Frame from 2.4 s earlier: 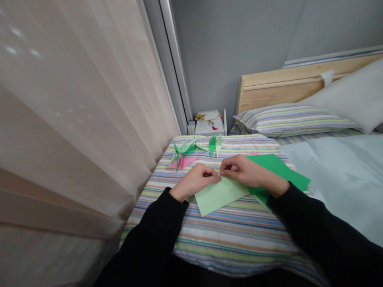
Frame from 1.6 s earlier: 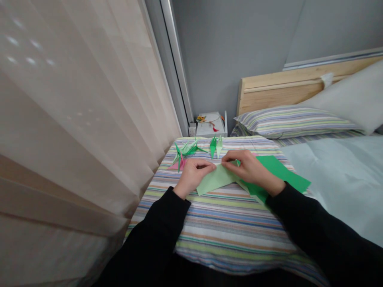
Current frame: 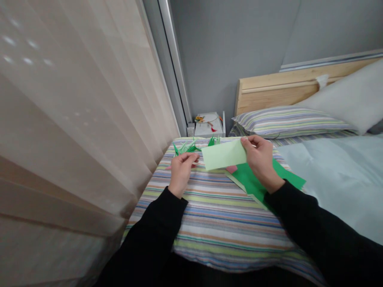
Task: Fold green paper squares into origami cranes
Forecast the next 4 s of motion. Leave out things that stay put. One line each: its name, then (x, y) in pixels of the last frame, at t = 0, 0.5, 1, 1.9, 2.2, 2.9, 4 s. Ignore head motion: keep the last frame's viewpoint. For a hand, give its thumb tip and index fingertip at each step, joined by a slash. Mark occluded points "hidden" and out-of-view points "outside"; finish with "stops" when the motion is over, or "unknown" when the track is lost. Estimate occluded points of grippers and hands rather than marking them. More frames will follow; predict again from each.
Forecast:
light green paper sheet: (224, 155) (222, 158) (217, 166) (215, 162) (216, 163) (214, 160) (224, 154)
left hand: (199, 153)/(199, 157) (212, 162)/(208, 158) (219, 165)/(219, 169) (214, 162)/(214, 161) (219, 166)/(214, 162) (219, 165)/(211, 157) (223, 154)/(220, 142)
right hand: (241, 138)/(243, 145) (232, 139)/(232, 147) (214, 161)/(222, 166) (213, 162)/(218, 163) (214, 159)/(221, 163) (217, 156)/(220, 144) (229, 143)/(226, 141)

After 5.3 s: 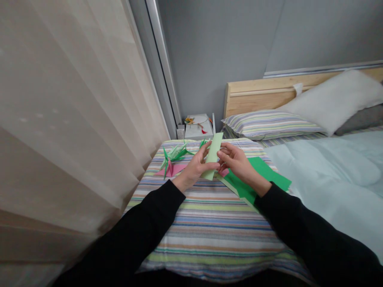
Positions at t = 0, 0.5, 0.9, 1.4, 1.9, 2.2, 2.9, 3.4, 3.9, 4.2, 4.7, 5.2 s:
light green paper sheet: (212, 156) (213, 156) (214, 155) (224, 150) (211, 148) (208, 150) (203, 154) (202, 152) (221, 146) (215, 159) (215, 160) (216, 153)
left hand: (221, 165)/(217, 142) (208, 156)/(215, 143) (197, 149)/(209, 144) (218, 159)/(215, 146) (206, 147)/(203, 141) (205, 149)/(201, 143) (201, 147)/(204, 144) (192, 139)/(204, 139) (195, 140)/(202, 141) (209, 155)/(209, 156) (206, 156)/(208, 150) (200, 147)/(202, 144)
right hand: (216, 152)/(214, 148) (220, 152)/(221, 146) (220, 150)/(219, 146) (228, 147)/(227, 146) (214, 154)/(213, 150) (213, 156)/(210, 150) (207, 168)/(203, 148) (201, 182)/(204, 143) (227, 145)/(226, 143) (220, 152)/(221, 155) (221, 156)/(218, 153) (222, 155)/(219, 153)

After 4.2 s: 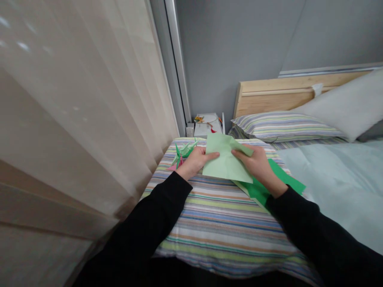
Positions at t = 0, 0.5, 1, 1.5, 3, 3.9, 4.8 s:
light green paper sheet: (227, 158) (227, 159) (227, 152) (228, 174) (231, 171) (221, 166) (227, 169)
left hand: (221, 154)/(220, 155) (218, 154)/(220, 149) (212, 145)/(214, 142) (220, 158)/(219, 153) (225, 154)/(228, 146) (232, 166)/(230, 157) (231, 158)/(233, 148)
right hand: (232, 151)/(233, 155) (233, 155)/(230, 152) (234, 155)/(231, 152) (233, 145)/(226, 150) (231, 153)/(236, 157) (225, 158)/(234, 160) (231, 153)/(238, 158)

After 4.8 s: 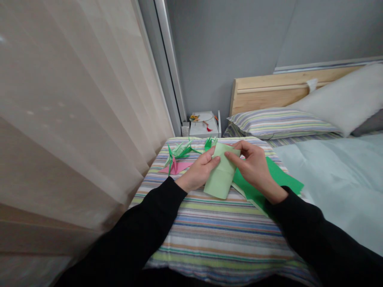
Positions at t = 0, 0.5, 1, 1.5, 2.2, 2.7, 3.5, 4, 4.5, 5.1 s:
light green paper sheet: (222, 171) (222, 171) (223, 173) (220, 158) (221, 157) (221, 158) (222, 167) stops
left hand: (226, 158)/(228, 148) (226, 159)/(228, 147) (228, 161)/(230, 145) (216, 155)/(214, 149) (213, 150)/(207, 145) (213, 150)/(211, 146) (212, 156)/(215, 151) (217, 157)/(217, 151) (217, 155)/(215, 152) (215, 151)/(214, 149)
right hand: (226, 153)/(233, 158) (226, 153)/(233, 157) (225, 152)/(232, 144) (231, 146)/(235, 144) (229, 151)/(233, 153) (229, 150)/(234, 153) (225, 158)/(226, 162) (223, 158)/(222, 162) (223, 157)/(225, 158) (223, 156)/(225, 157)

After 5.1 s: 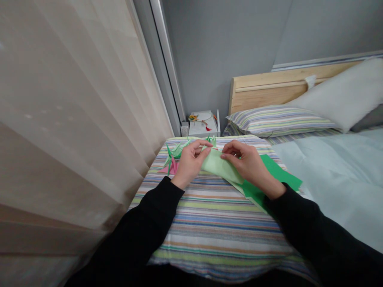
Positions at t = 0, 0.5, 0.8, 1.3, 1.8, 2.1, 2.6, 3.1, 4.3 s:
left hand: (213, 150)/(212, 148) (214, 150)/(212, 149) (215, 151)/(211, 148) (212, 148)/(208, 143) (211, 147)/(206, 142) (214, 149)/(209, 145) (216, 151)/(211, 148) (216, 150)/(211, 148) (219, 155)/(218, 153)
right hand: (222, 155)/(223, 155) (221, 155)/(223, 155) (220, 156)/(223, 155) (219, 157)/(223, 155) (223, 154)/(223, 154) (219, 157)/(223, 158) (221, 154)/(223, 160) (221, 154)/(223, 160) (222, 151)/(230, 160)

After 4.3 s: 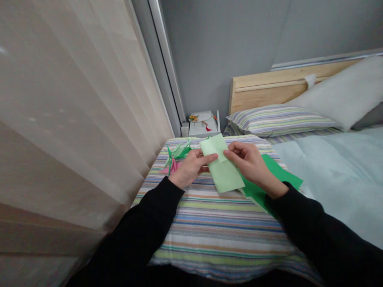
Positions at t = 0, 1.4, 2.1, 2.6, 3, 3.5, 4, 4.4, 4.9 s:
light green paper sheet: (221, 163) (219, 164) (231, 151) (226, 154) (222, 162) (215, 167) stops
left hand: (219, 155)/(218, 153) (218, 152)/(214, 161) (225, 176)/(228, 186) (218, 157)/(219, 161) (223, 156)/(220, 160) (216, 149)/(214, 159) (222, 160)/(215, 141) (221, 158)/(215, 142) (221, 156)/(216, 143)
right hand: (222, 151)/(230, 160) (220, 154)/(228, 161) (234, 141)/(243, 151) (222, 155)/(227, 161) (226, 145)/(234, 154) (223, 148)/(227, 155) (224, 149)/(229, 150) stops

